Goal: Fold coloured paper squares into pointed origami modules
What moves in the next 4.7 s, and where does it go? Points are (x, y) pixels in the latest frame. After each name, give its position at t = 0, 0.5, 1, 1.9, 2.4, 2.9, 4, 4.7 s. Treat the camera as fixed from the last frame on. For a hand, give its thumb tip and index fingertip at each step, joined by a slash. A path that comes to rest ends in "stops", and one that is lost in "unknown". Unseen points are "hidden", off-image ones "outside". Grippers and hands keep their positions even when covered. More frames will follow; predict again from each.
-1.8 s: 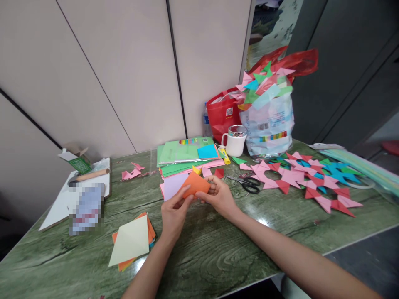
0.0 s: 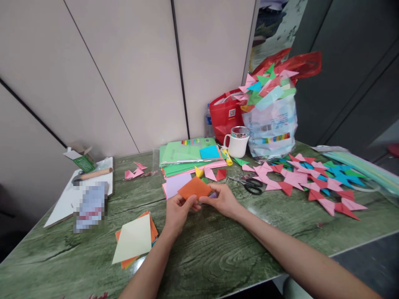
orange origami paper: (195, 189) (193, 189) (195, 191) (195, 195) (198, 198) (199, 197) (193, 197) (197, 201)
left hand: (197, 196)/(197, 201) (199, 197)/(198, 203) (196, 195)/(193, 187) (192, 193)/(189, 181) (194, 193)/(194, 188) (193, 193)/(191, 183) (186, 189)/(189, 188) (193, 194)/(192, 191)
right hand: (198, 199)/(201, 197) (201, 190)/(200, 180) (205, 191)/(202, 191) (202, 194)/(198, 190) (205, 191)/(199, 188) (202, 194)/(199, 186) (206, 195)/(194, 194) (201, 205)/(193, 203)

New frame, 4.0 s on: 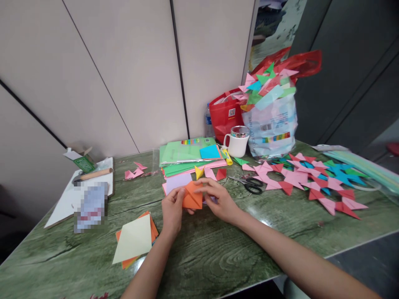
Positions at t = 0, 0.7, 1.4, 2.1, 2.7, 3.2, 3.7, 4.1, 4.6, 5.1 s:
orange origami paper: (193, 197) (197, 201) (198, 196) (199, 191) (195, 192) (195, 192) (196, 195) (199, 188) stops
left hand: (186, 189)/(189, 188) (193, 194)/(192, 191) (193, 193)/(193, 188) (193, 194)/(192, 187) (191, 193)/(191, 191) (192, 194)/(194, 192) (191, 192)/(195, 187) (195, 194)/(195, 190) stops
right hand: (206, 195)/(194, 194) (201, 205)/(193, 203) (200, 200)/(197, 200) (201, 195)/(201, 184) (201, 192)/(201, 186) (200, 193)/(200, 192) (199, 198)/(198, 195) (201, 194)/(201, 185) (199, 197)/(198, 188) (199, 197)/(196, 188)

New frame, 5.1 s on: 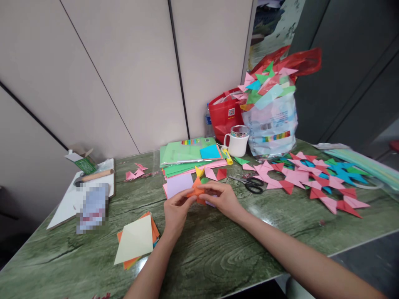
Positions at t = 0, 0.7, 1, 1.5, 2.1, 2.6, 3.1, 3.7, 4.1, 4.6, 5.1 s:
orange origami paper: (198, 191) (199, 191) (199, 196) (202, 196) (200, 196) (198, 195) (195, 195) (202, 178) (208, 172) (222, 178) (222, 178)
lilac paper square: (180, 184) (180, 184) (180, 184) (180, 184) (180, 184) (180, 184) (180, 184) (180, 184) (182, 187) (175, 184) (188, 184)
left hand: (196, 197)/(194, 190) (196, 196)/(196, 195) (197, 197)/(198, 197) (198, 198)/(199, 193) (195, 195)/(198, 195) (196, 196)/(198, 193) (199, 197)/(198, 198) (190, 195)/(184, 183) (188, 196)/(184, 186) (175, 191)/(177, 188) (179, 189)/(178, 187)
right hand: (199, 197)/(197, 188) (201, 195)/(197, 193) (201, 195)/(198, 194) (199, 199)/(198, 193) (198, 200)/(197, 193) (199, 197)/(200, 196) (199, 198)/(203, 198) (213, 179)/(210, 172) (215, 175)/(214, 173) (202, 201)/(201, 204) (207, 186)/(209, 187)

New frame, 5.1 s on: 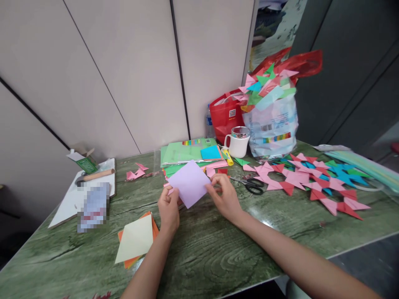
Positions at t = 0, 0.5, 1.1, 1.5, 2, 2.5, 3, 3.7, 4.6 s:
lilac paper square: (190, 184) (190, 193) (198, 190) (199, 193) (198, 195) (198, 195) (198, 195) (199, 195) (202, 195)
left hand: (180, 189)/(178, 187) (185, 190)/(182, 183) (182, 187)/(195, 186) (194, 195)/(193, 186) (196, 196)/(194, 186) (192, 193)/(193, 186) (193, 193)/(193, 186) (193, 193)/(193, 186) (203, 200)/(198, 194)
right hand: (207, 186)/(210, 187) (199, 203)/(196, 185) (204, 190)/(206, 187) (202, 192)/(204, 185) (202, 192)/(201, 187) (202, 191)/(202, 188) (202, 191)/(202, 188) (202, 191)/(203, 187) (204, 188)/(205, 191)

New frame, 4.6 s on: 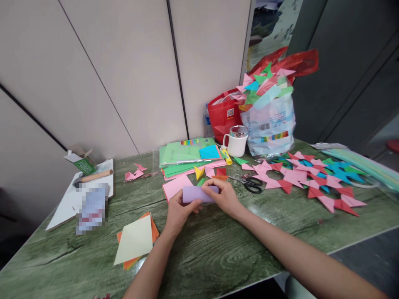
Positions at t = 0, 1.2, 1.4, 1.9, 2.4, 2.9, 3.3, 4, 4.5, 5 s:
lilac paper square: (200, 194) (202, 192) (202, 192) (202, 196) (199, 190) (199, 190) (196, 187) (199, 190) (194, 186) (195, 190)
left hand: (202, 200)/(197, 194) (196, 195)/(197, 194) (196, 196)/(193, 184) (196, 199)/(198, 189) (194, 196)/(193, 185) (193, 196)/(192, 185) (190, 193)/(188, 182) (194, 196)/(193, 186) (188, 192)/(186, 182) (188, 192)/(175, 173)
right hand: (203, 188)/(204, 190) (206, 185)/(206, 188) (206, 185)/(206, 188) (203, 188)/(204, 185) (199, 199)/(201, 187) (200, 199)/(200, 190) (203, 194)/(207, 187) (199, 200)/(202, 187) (203, 190)/(207, 181) (209, 177)/(208, 180)

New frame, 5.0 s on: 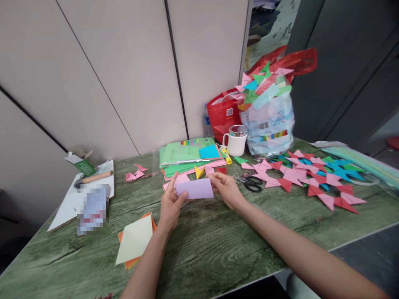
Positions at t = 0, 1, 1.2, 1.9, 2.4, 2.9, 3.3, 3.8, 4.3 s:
lilac paper square: (195, 189) (197, 199) (198, 198) (196, 195) (188, 192) (193, 192) (200, 192) stops
left hand: (188, 192)/(175, 173) (199, 198)/(189, 177) (199, 197)/(190, 177) (194, 196)/(194, 193) (187, 194)/(185, 187) (194, 196)/(196, 191) (184, 190)/(199, 188) (198, 199)/(195, 184) (196, 196)/(195, 187)
right hand: (209, 176)/(208, 179) (197, 207)/(199, 196) (198, 211)/(198, 195) (200, 195)/(198, 192) (201, 203)/(195, 190) (199, 200)/(199, 198) (201, 192)/(206, 187) (201, 194)/(203, 183) (201, 193)/(204, 184)

